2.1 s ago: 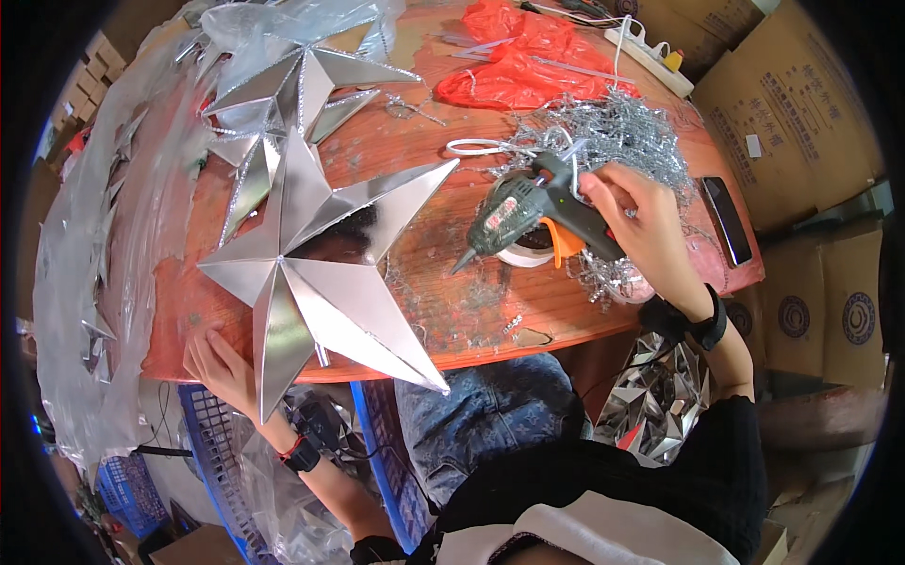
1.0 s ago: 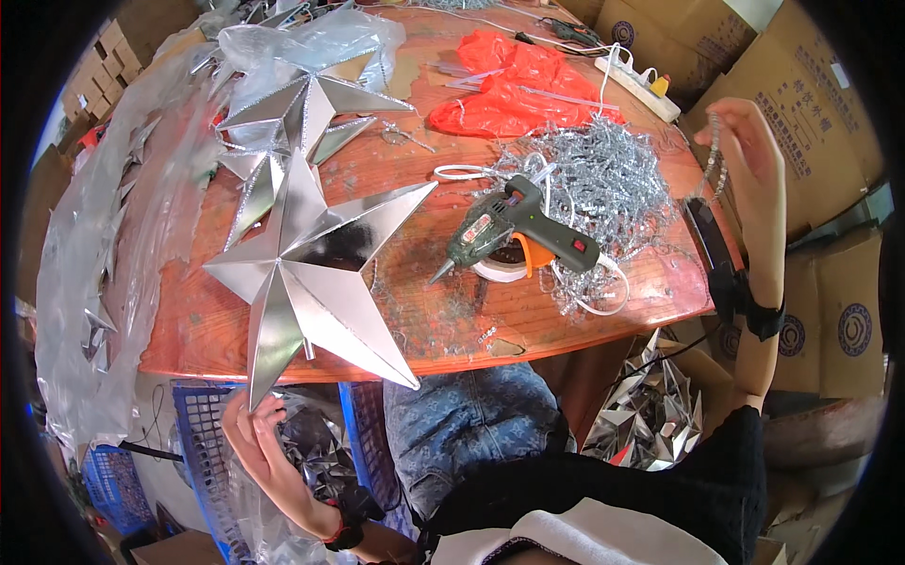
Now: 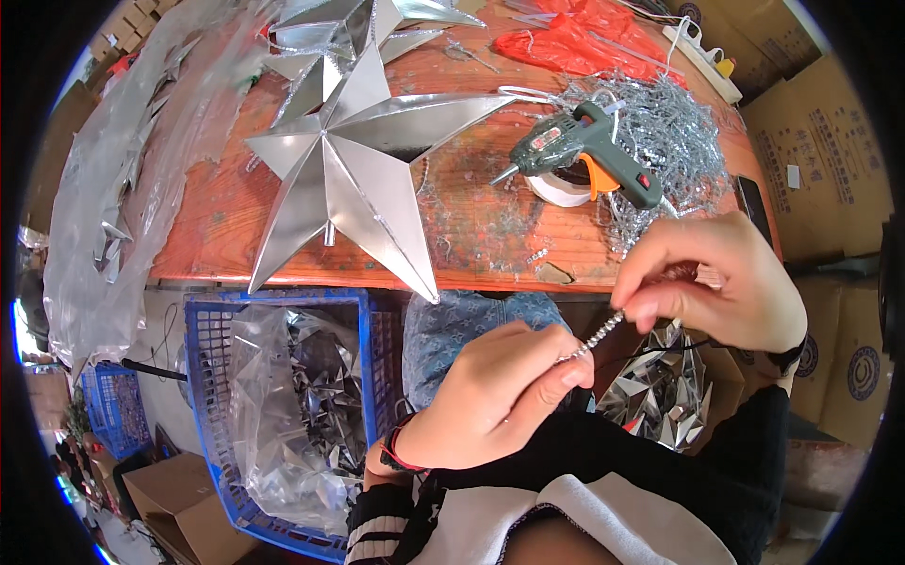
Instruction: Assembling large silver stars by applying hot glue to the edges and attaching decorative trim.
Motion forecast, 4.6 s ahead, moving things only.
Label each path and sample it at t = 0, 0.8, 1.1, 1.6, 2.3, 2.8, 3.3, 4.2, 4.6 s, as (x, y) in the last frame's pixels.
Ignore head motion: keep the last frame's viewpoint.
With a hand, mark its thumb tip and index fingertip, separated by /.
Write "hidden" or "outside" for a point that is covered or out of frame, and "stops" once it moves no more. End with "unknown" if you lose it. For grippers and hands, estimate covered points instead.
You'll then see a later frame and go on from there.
silver trim strand: (602, 332) (590, 350) (580, 331) (588, 321) (590, 330) (558, 322) (409, 218) stops
left hand: (580, 368)/(575, 373) (600, 379)/(593, 319) (595, 353)/(578, 322) (567, 334)/(565, 313) (573, 344)/(571, 321) (544, 379)/(540, 384) (502, 378)/(500, 374) (517, 374)/(518, 363) (521, 371)/(521, 358)
right hand: (630, 313)/(631, 301) (616, 342)/(613, 324) (607, 330)/(593, 309) (606, 328)/(605, 306) (604, 342)/(605, 315) (585, 272)/(570, 256) (361, 121)/(356, 102) (353, 125)/(353, 109) (361, 130)/(352, 114)

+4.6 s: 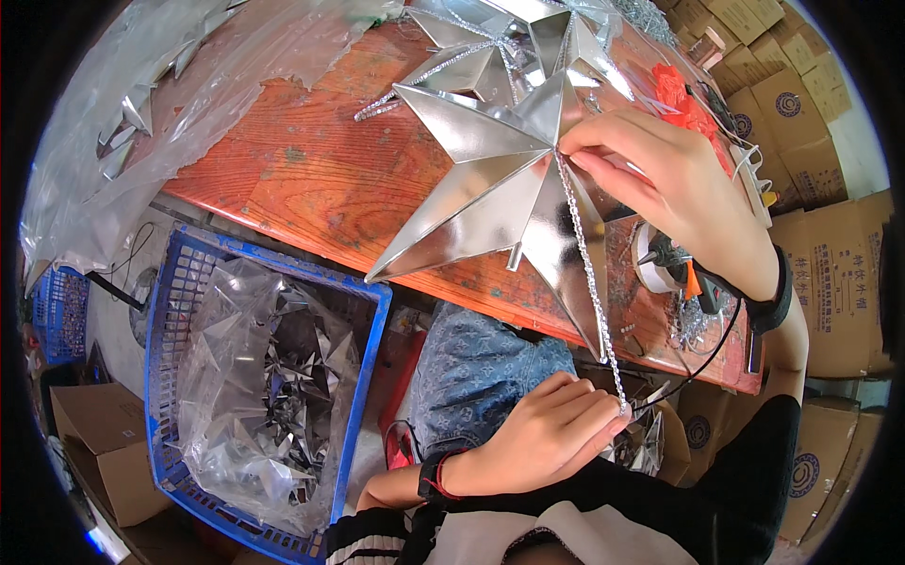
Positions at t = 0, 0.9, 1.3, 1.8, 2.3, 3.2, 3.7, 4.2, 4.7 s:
dark green hot glue gun: (674, 257) (674, 257) (674, 257) (674, 257) (674, 257) (683, 241) (683, 235) (741, 229) (756, 255)
large silver star: (549, 151) (549, 151) (549, 151) (549, 151) (549, 151) (554, 148) (520, 139) (488, 123) (454, 107)
silver trim strand: (591, 274) (591, 278) (588, 275) (584, 273) (579, 268) (553, 255) (494, 247) (428, 236) (383, 199)
left hand: (612, 424)/(617, 414) (607, 435)/(612, 426) (597, 428)/(601, 423) (592, 418)/(596, 418) (565, 400)/(567, 396) (488, 249)/(499, 257) (435, 209)/(455, 234) (385, 173)/(384, 211) (346, 152)/(363, 176)
right hand: (588, 171)/(587, 150) (595, 179)/(581, 154) (589, 173)/(576, 150) (588, 170)/(573, 151) (602, 167)/(583, 143) (690, 282)/(700, 258) (704, 274)/(712, 251) (741, 280)/(735, 254) (744, 304)/(739, 274)

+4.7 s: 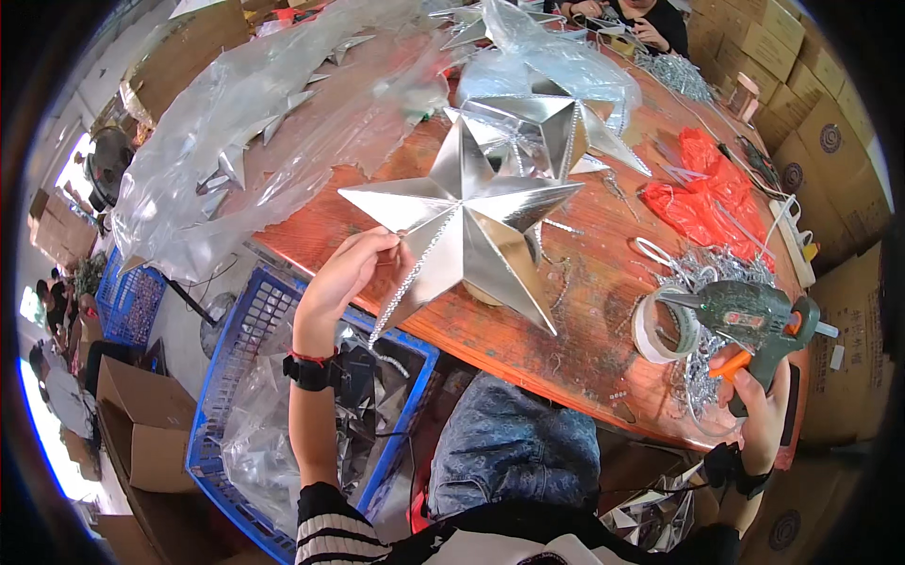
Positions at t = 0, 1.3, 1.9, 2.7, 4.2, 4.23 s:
dark green hot glue gun: (749, 318) (713, 318) (709, 319) (706, 342) stops
large silver star: (462, 203) (379, 213) (268, 232) (296, 277) (313, 282) (313, 281)
large silver star with trimmed ridges: (575, 102) (575, 102) (575, 102) (547, 142) stops
silver trim strand: (413, 273) (354, 287) (288, 307) (325, 352) (340, 360) (340, 359)
left hand: (387, 235)/(399, 254) (334, 306)/(357, 274) (261, 308)/(271, 301) (290, 353)/(298, 342) (299, 351)/(309, 332) (299, 351)/(308, 332)
right hand: (742, 371)/(742, 340) (714, 354)/(718, 345) (720, 349)/(725, 343) (521, 157)/(515, 145) (523, 159)/(520, 154) (523, 160)/(520, 155)

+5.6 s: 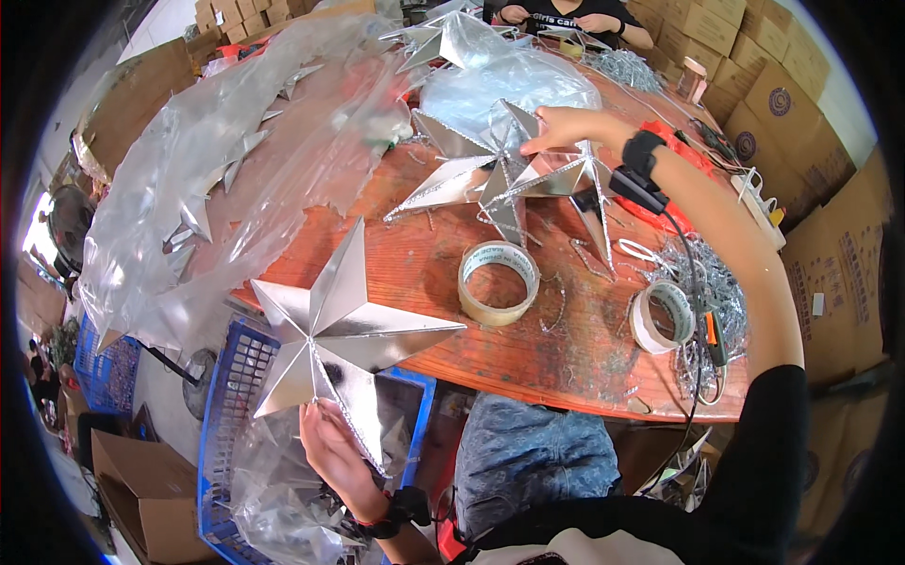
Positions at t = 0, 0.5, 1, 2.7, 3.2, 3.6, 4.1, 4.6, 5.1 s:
dark green hot glue gun: (710, 328) (710, 328) (710, 328) (818, 352) (753, 300) (651, 275) (627, 266) (621, 262) (634, 279)
large silver star: (312, 338) (303, 348) (297, 366) (505, 257) (506, 250) (512, 243) stops
large silver star with trimmed ridges: (583, 158) (613, 101) (580, 124) (607, 142) stops
silver trim strand: (342, 410) (336, 418) (323, 440) (454, 357) (435, 306) (439, 292) stops
left hand: (305, 419)/(311, 400) (319, 431)/(308, 413) (313, 428)/(299, 411) (435, 274)/(447, 290) (418, 258)/(424, 280) (352, 262)/(361, 265) (354, 274)/(358, 276) stops
right hand: (523, 157)/(540, 129) (553, 94)/(551, 54) (558, 71)/(559, 60) (785, 361)/(776, 338) (731, 324)/(722, 305) (642, 305)/(631, 297) (627, 295)/(619, 288) (626, 289)/(621, 304) (633, 324)/(630, 291)

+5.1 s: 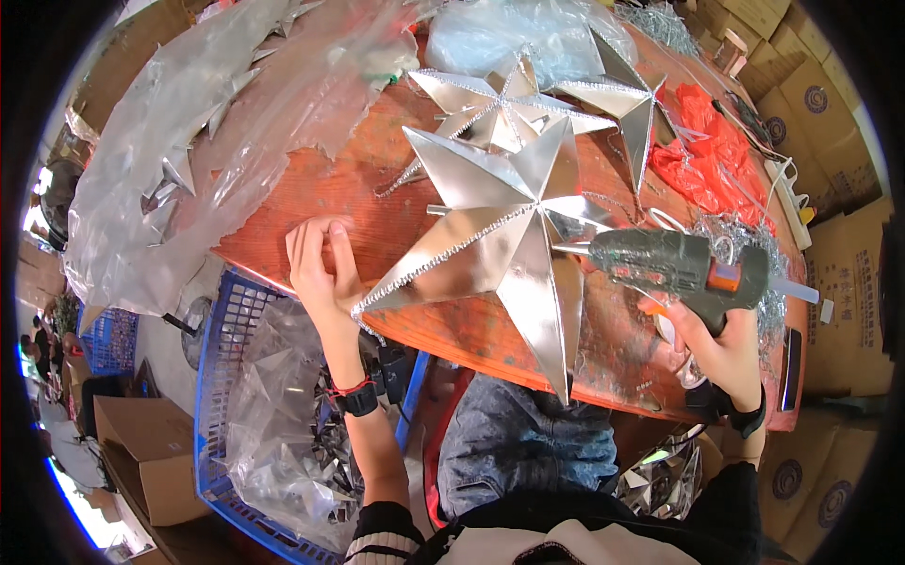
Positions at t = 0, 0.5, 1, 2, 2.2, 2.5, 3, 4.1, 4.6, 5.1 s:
dark green hot glue gun: (679, 268) (683, 328) (679, 332) (678, 399) (677, 404) (690, 381) (719, 299) stops
silver trim strand: hidden hidden hidden hidden hidden hidden hidden (817, 269) (848, 249) (846, 304)
left hand: (334, 224)/(342, 228) (329, 222)/(336, 226) (327, 224)/(338, 226) (322, 221)/(332, 222) (321, 222)/(331, 223) (324, 224)/(330, 221) (307, 224)/(315, 224) (304, 225)/(313, 225) (310, 230)/(308, 229) (294, 251)/(293, 240)
right hand: (664, 315)/(666, 275) (668, 375)/(680, 316) (667, 377)/(674, 328) (671, 427)/(683, 397) (674, 438)/(680, 402) (676, 412)/(691, 374) (729, 310)/(725, 312) (851, 245)/(849, 234) unknown

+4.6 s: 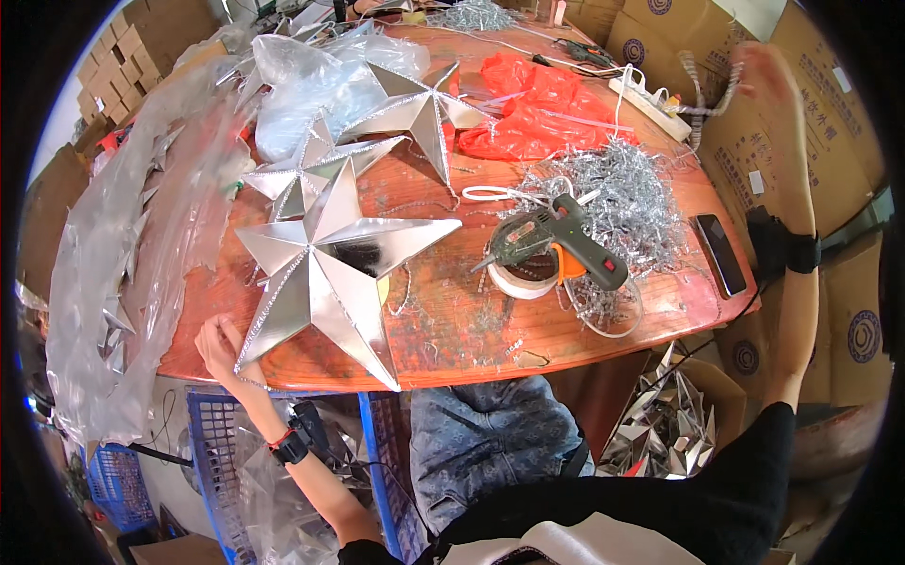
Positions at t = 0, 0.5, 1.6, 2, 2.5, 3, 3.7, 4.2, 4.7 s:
silver trim strand: (714, 102) (735, 152) (569, 406) (528, 406) (517, 394) (535, 410) (551, 403) (549, 409) (440, 358)
left hand: (224, 320)/(224, 320) (210, 337)/(209, 330) (543, 431)/(537, 429) (402, 464)/(406, 464) (403, 462)/(399, 456) (556, 442)/(538, 383) (540, 416)/(531, 400) (539, 422)/(530, 401) (476, 444)/(483, 457)
right hand: (755, 62)/(741, 51) (740, 89)/(730, 75) (616, 395)/(605, 384) (639, 339)/(630, 331) (632, 333)/(624, 318) (567, 409)/(549, 406) (564, 407)/(562, 393) (563, 419)/(558, 397) (440, 278)/(413, 273)

